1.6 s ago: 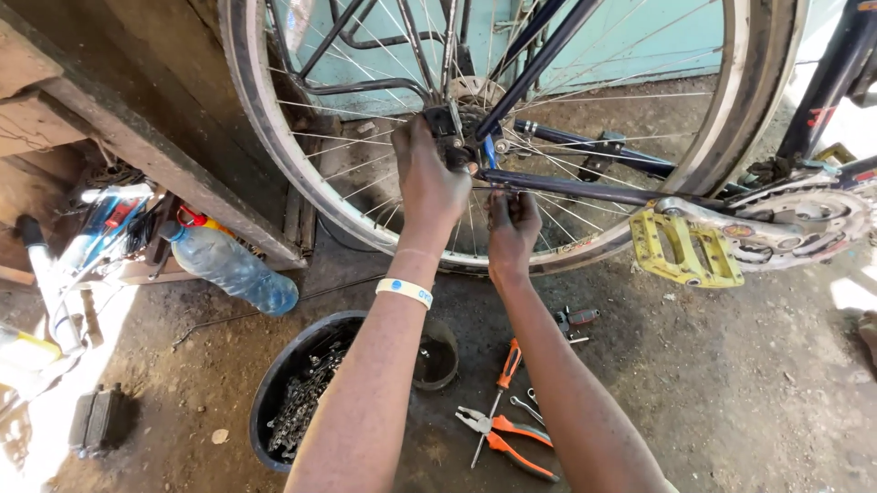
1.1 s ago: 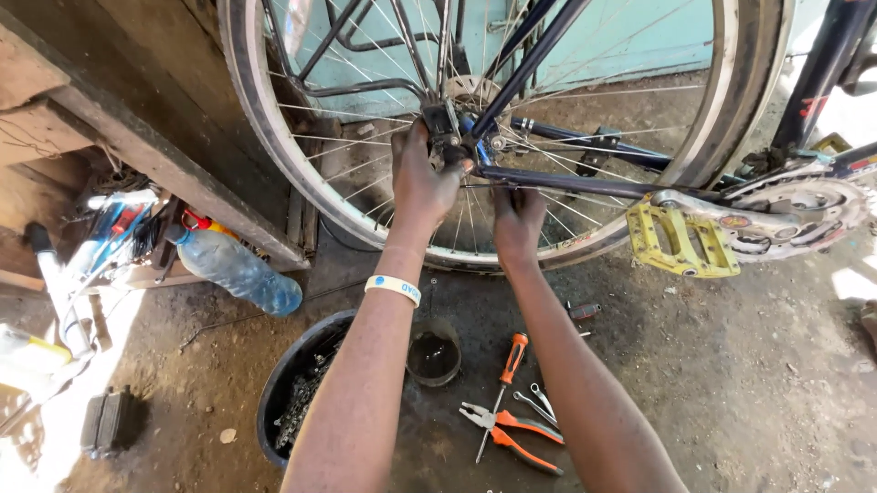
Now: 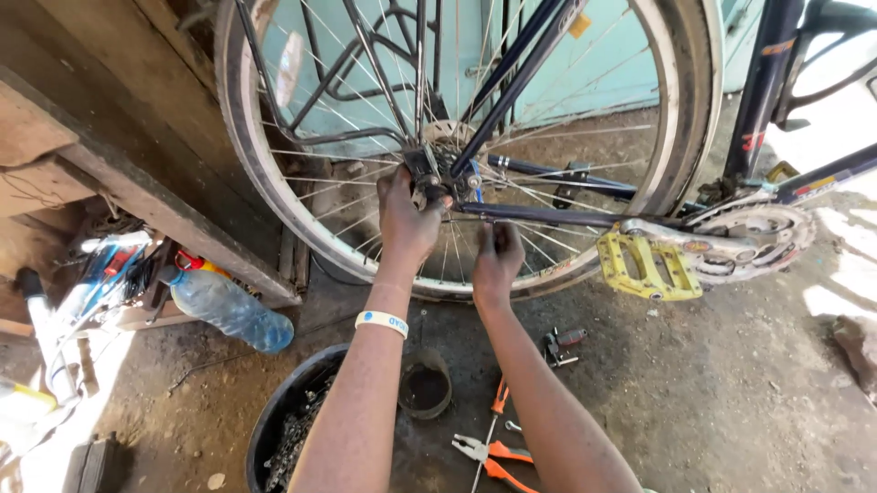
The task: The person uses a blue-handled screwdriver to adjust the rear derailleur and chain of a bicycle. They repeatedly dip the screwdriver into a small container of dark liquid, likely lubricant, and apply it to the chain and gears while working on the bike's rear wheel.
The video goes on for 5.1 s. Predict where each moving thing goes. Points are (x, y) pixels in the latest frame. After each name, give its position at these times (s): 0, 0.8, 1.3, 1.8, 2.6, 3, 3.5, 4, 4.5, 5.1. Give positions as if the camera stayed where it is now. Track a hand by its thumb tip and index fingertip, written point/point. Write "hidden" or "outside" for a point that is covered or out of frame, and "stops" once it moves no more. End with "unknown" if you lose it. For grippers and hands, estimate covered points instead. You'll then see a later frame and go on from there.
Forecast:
blue and white brush tool: (480, 200) (465, 257) (459, 280) (420, 386) (423, 348) (424, 392) (454, 351) (444, 234) (454, 234) (450, 225)
left hand: (451, 200)/(415, 168) (451, 197)/(411, 174) (452, 208)/(405, 203) (345, 220)/(347, 200) (327, 263)/(319, 232) (339, 257)/(345, 238) (388, 247)/(397, 241) (403, 273)/(409, 268) (404, 283)/(412, 280) (409, 279)/(419, 272)
right hand: (491, 227)/(483, 226) (478, 276)/(475, 283) (473, 300)/(469, 310) (448, 384)/(452, 373) (448, 360)/(453, 355) (430, 394)/(448, 387) (480, 353)/(487, 354) (471, 256)/(468, 257) (484, 254)/(480, 250) (477, 236)/(478, 234)

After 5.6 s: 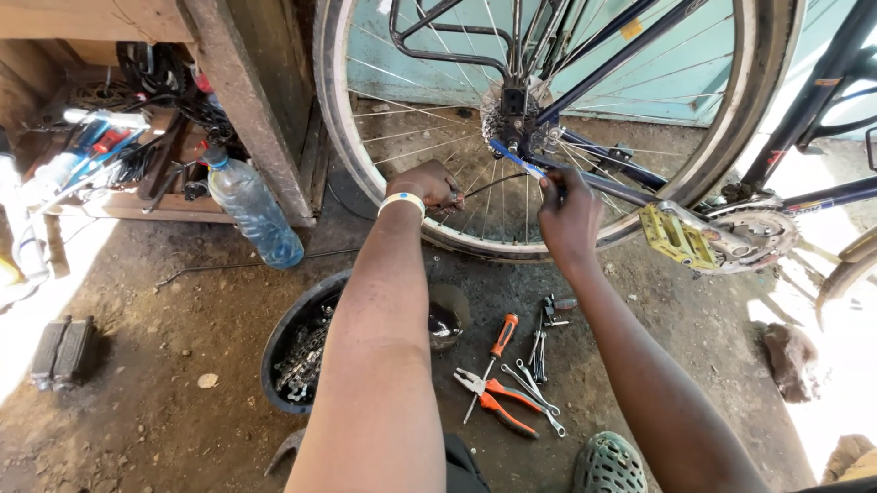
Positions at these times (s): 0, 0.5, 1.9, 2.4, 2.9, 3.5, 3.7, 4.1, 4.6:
blue and white brush tool: (519, 162) (544, 175) hidden (511, 285) (606, 187) (580, 188) (602, 192) (540, 168) (573, 179)
yellow pedal with crank: (677, 237) (677, 237) (677, 237) (677, 237) (677, 237) (733, 201) (767, 192) outside outside
left hand: (453, 203)/(457, 200) (451, 194)/(456, 191) (494, 145)/(491, 138) (509, 131)/(492, 122) (528, 127)/(503, 121) (527, 126)/(505, 124) (521, 129)/(502, 127) (538, 121)/(510, 106) (537, 121)/(504, 100)
right hand: (543, 180)/(541, 180) (565, 202)/(562, 198) (447, 327)/(457, 333) (543, 297)/(536, 294) (607, 224)/(607, 210) (580, 226)/(578, 215) (591, 227)/(590, 216) (551, 199)/(539, 201) (577, 215)/(565, 211)

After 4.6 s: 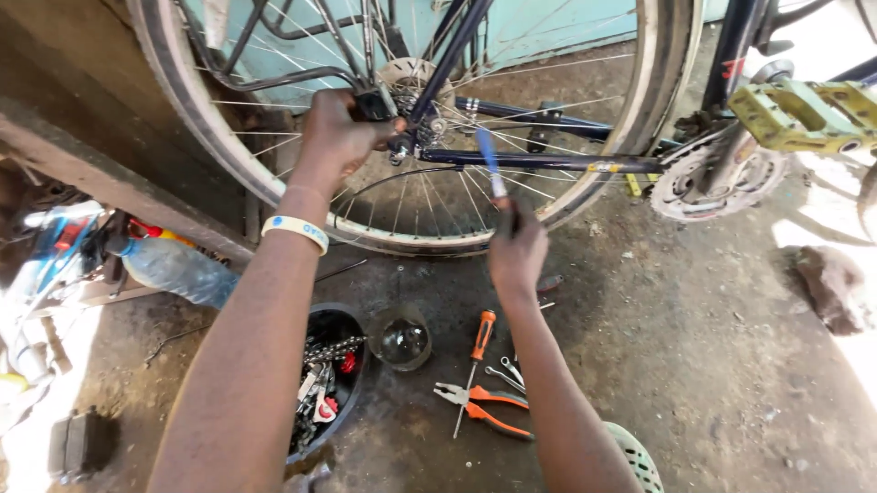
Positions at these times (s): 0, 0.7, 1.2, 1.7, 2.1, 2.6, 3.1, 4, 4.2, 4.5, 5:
blue and white brush tool: (492, 167) (543, 181) (544, 174) (520, 183) (498, 177) (442, 167) (397, 284) (403, 347) (415, 316) (410, 211) (405, 148)
left hand: (405, 127)/(370, 109) (404, 128)/(373, 120) (404, 130)/(375, 119) (404, 129)/(375, 117) (401, 129)/(376, 118) (402, 129)/(375, 124) (384, 140)/(371, 124) (371, 126)/(345, 90) (371, 119)/(342, 90) (368, 83)/(347, 89) (373, 87)/(354, 112)
right hand: (507, 207)/(494, 205) (557, 224)/(544, 219) (561, 208)/(562, 191) (522, 226)/(513, 219) (510, 210)/(504, 205) (474, 189)/(473, 179) (431, 293)/(431, 283) (425, 338)/(427, 342) (444, 322)/(442, 320) (439, 237)/(437, 225) (446, 151)/(447, 153)

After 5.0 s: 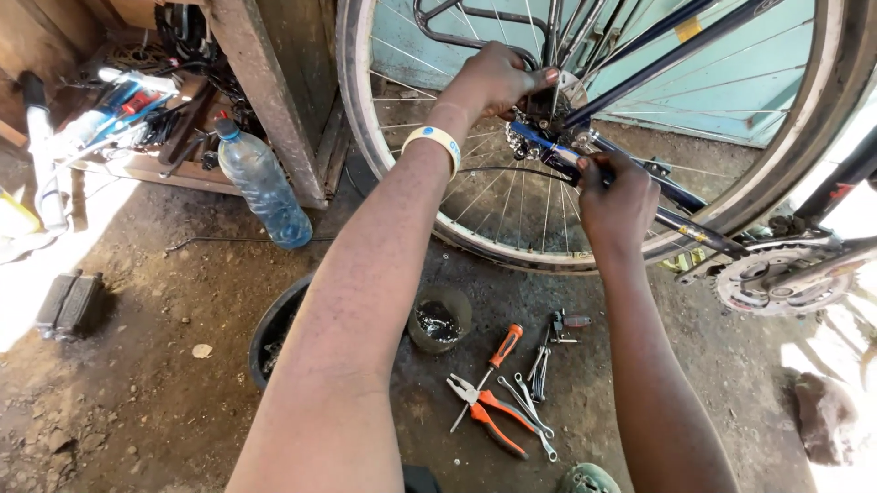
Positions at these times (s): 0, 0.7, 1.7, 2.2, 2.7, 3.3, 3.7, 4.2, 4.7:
blue and white brush tool: (548, 145) (542, 142) (587, 153) (572, 157) (563, 174) (583, 165) (585, 150) (562, 163) (560, 164)
left hand: (553, 81)/(525, 96) (556, 78)/(527, 98) (561, 79)/(528, 81) (548, 87)/(529, 88) (541, 90)/(530, 100) (559, 78)/(526, 84) (563, 81)/(521, 76) (561, 82)/(521, 80) (561, 83)/(516, 69)
right hand: (587, 162)/(584, 164) (581, 150)/(581, 155) (625, 172)/(619, 179) (597, 191)/(589, 196) (580, 211)/(574, 218) (620, 178)/(621, 175) (627, 145)/(630, 148) (605, 150)/(601, 165) (601, 165)/(603, 166)

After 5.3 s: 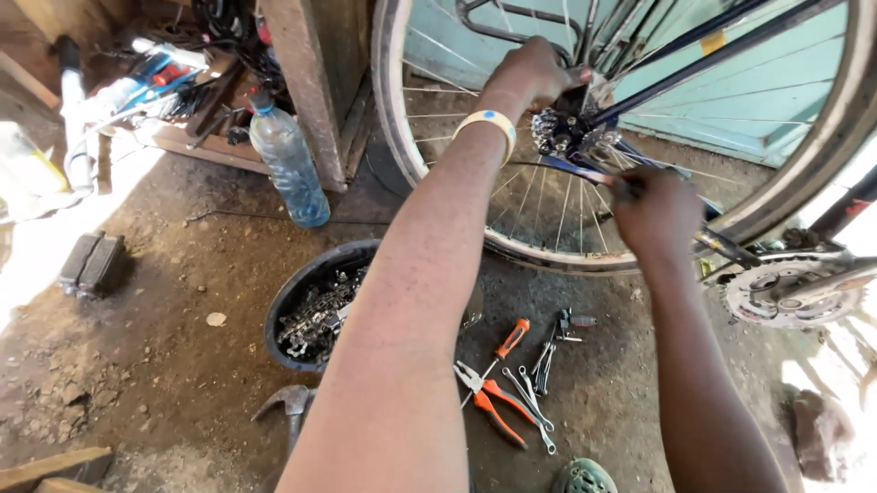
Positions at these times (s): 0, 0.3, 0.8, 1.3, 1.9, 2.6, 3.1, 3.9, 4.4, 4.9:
blue and white brush tool: (577, 170) (549, 280) (465, 318) (460, 316) (578, 237) (575, 164) (559, 201) (568, 159) (573, 163) (569, 172)
left hand: (593, 77)/(557, 84) (590, 75)/(551, 63) (581, 85)/(545, 70) (595, 77)/(555, 82) (595, 70)/(555, 84) (585, 67)/(559, 89) (573, 61)/(537, 76) (566, 64)/(524, 75) (584, 67)/(558, 89) (583, 66)/(555, 83)
right hand: (613, 176)/(613, 181) (592, 303)/(588, 309) (478, 314)/(485, 318) (470, 309)/(477, 317) (578, 261)/(569, 263) (575, 192)/(566, 192) (559, 224)/(548, 224) (563, 185)/(554, 186) (576, 193)/(563, 191) (567, 199)/(561, 200)

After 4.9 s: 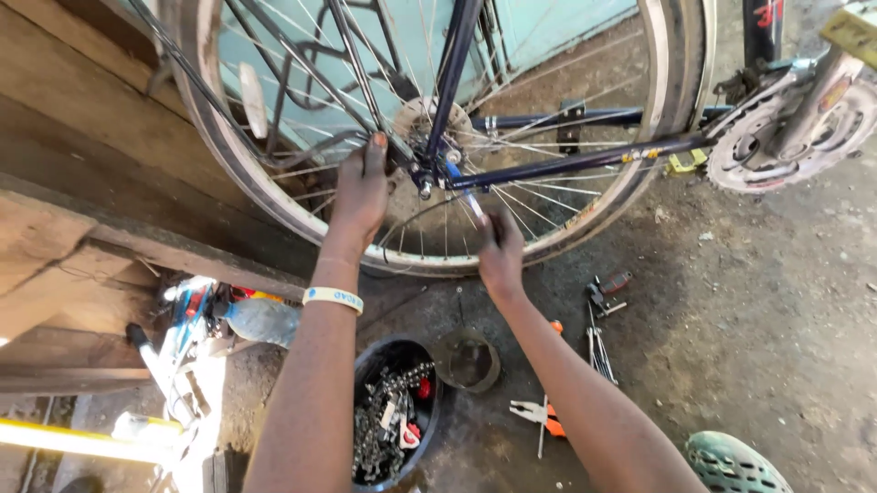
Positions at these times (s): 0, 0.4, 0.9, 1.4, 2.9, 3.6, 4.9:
blue and white brush tool: (466, 193) (461, 172) (457, 171) (469, 287) (471, 179) (480, 191) (448, 339)
black rear derailleur: (397, 152) (395, 153) (397, 156) (397, 155) (394, 157) (393, 159) (386, 176)
left hand: (374, 134)/(383, 147) (371, 139)/(383, 153) (373, 140)/(379, 138) (374, 147)/(386, 172) (387, 145)/(394, 157) (369, 143)/(395, 158) unknown
right hand: (483, 216)/(479, 220) (478, 193)/(469, 197) (474, 195)/(465, 201) (505, 297)/(497, 302) (487, 199)/(484, 196) (502, 212)/(495, 208) (482, 338)/(482, 333)

